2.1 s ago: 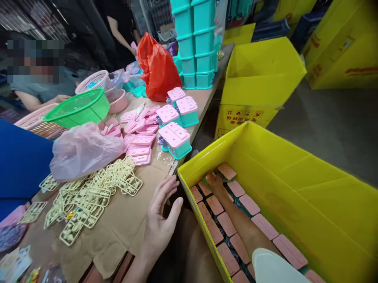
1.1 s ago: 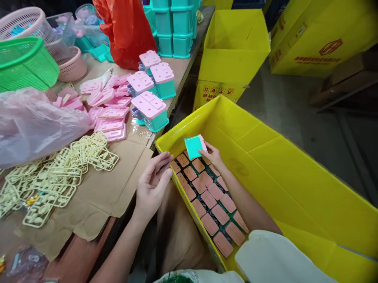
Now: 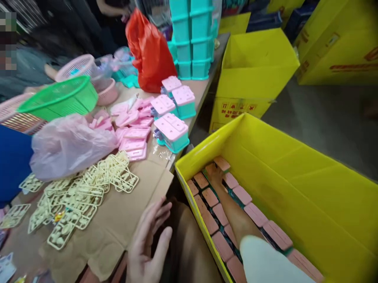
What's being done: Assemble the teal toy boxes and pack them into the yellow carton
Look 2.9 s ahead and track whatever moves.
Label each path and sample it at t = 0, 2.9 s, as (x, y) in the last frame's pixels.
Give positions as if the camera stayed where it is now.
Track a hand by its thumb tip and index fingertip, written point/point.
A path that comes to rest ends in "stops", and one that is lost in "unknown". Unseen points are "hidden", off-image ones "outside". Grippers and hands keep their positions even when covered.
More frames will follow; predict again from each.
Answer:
left hand: (165, 225)/(160, 202) outside/(141, 242)
right hand: (204, 165)/(209, 156) (170, 112)/(171, 106)

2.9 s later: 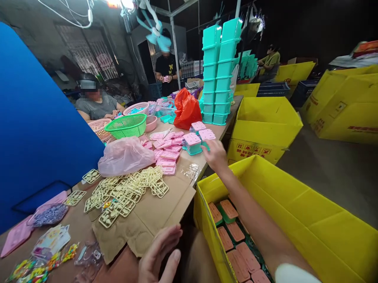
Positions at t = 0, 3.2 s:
left hand: (175, 249)/(176, 230) (218, 225)/(224, 226)

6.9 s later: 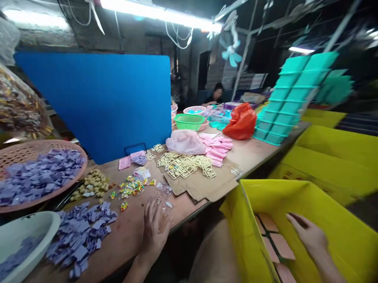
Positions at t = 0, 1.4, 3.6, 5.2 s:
stack of teal box shells: (302, 79) (302, 79) (269, 98) (237, 140)
left hand: (165, 215)/(162, 199) (220, 128)/(221, 127) (246, 96)/(242, 103) (244, 128)/(241, 117)
right hand: (282, 208)/(286, 219) (264, 119)/(264, 121) (283, 96)/(271, 108) (259, 140)/(252, 147)

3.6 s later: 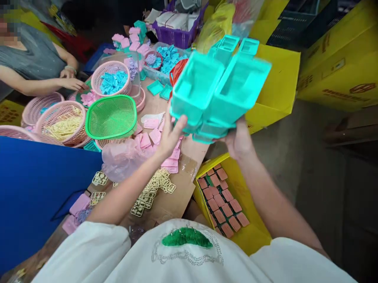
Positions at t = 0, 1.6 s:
stack of teal box shells: (217, 94) (187, 144)
left hand: (183, 109)/(181, 104) (191, 155)/(185, 127)
right hand: (238, 104)/(221, 104) (209, 139)/(204, 133)

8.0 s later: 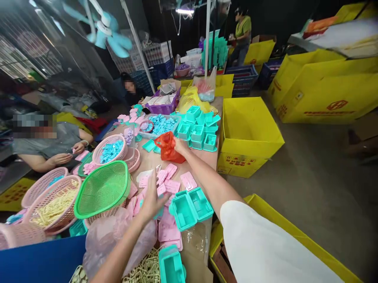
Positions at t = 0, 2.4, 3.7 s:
red plastic bag: (169, 148) (143, 152) (143, 152)
right hand: (166, 147)/(169, 136) (213, 153)/(211, 146) (221, 150)/(219, 152)

